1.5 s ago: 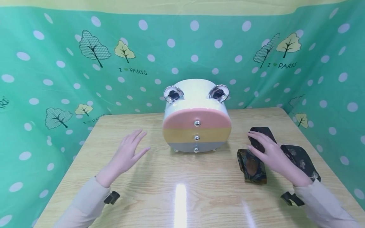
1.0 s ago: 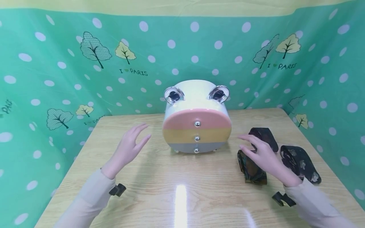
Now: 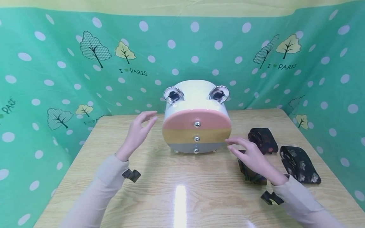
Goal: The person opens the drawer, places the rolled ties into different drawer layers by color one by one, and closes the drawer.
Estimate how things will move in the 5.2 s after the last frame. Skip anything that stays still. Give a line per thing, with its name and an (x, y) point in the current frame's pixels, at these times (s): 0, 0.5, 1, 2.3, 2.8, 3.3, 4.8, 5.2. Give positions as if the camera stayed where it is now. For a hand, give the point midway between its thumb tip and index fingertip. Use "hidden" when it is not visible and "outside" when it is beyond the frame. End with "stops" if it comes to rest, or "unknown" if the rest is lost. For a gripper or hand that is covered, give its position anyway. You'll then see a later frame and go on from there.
pink drawer with silver knob: (197, 120) (197, 120) (197, 120) (197, 120) (197, 120) (197, 121) (197, 126) (198, 129)
left hand: (153, 115) (158, 111) (163, 109) stops
right hand: (226, 145) (224, 147) (218, 145) (198, 133) (195, 128) (194, 124) (196, 130) (197, 134)

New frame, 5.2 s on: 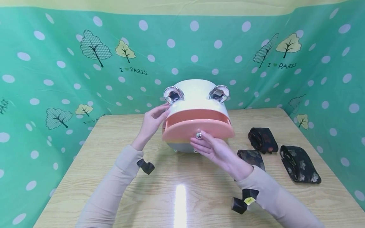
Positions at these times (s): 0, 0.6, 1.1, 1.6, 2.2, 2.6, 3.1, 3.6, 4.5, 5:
pink drawer with silver knob: (198, 127) (199, 132) (200, 135) (200, 137) stops
right hand: (197, 133) (198, 140) (198, 148) (199, 154) (200, 157) (200, 159) (206, 165) (228, 167) (258, 148) (256, 146)

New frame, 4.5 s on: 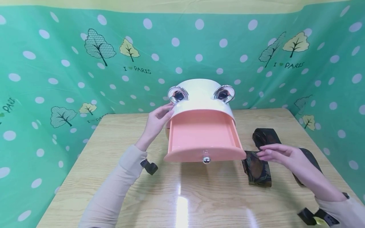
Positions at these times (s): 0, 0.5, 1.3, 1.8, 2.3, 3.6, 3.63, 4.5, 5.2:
right hand: (264, 150) (261, 148) (258, 150) (256, 153) (254, 157) (249, 160) stops

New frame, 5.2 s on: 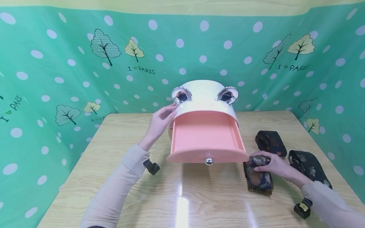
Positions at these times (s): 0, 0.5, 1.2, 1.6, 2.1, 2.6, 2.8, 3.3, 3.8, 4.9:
rolled navy tie with brown floral pattern: (259, 174) (260, 173) (267, 162) (270, 157) (274, 149) (270, 139) (268, 136) (257, 128) (241, 123) (222, 129)
right hand: (253, 163) (255, 160) (266, 148) (268, 143) (271, 133) (267, 123) (264, 120) (252, 111) (238, 107) (222, 115)

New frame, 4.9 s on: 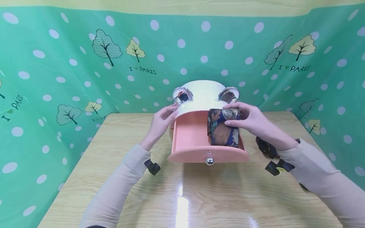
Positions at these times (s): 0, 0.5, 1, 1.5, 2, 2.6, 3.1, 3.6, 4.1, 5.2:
rolled navy tie with brown floral pattern: (224, 129) (220, 131) (219, 132) stops
right hand: (223, 115) (221, 119) (218, 122) (219, 122) (219, 123) (217, 123) (224, 123) (234, 125) (238, 140) (218, 172)

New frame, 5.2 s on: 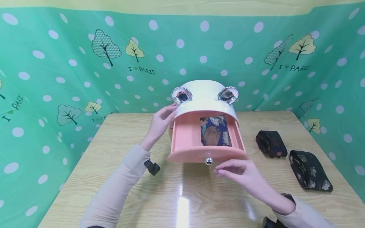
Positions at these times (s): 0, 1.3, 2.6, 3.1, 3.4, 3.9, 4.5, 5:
pink drawer with silver knob: (201, 142) (201, 142) (205, 129) (204, 124) (204, 123) stops
right hand: (217, 172) (207, 162) (204, 139) (203, 131) (203, 129) (204, 126) (204, 126) (204, 136)

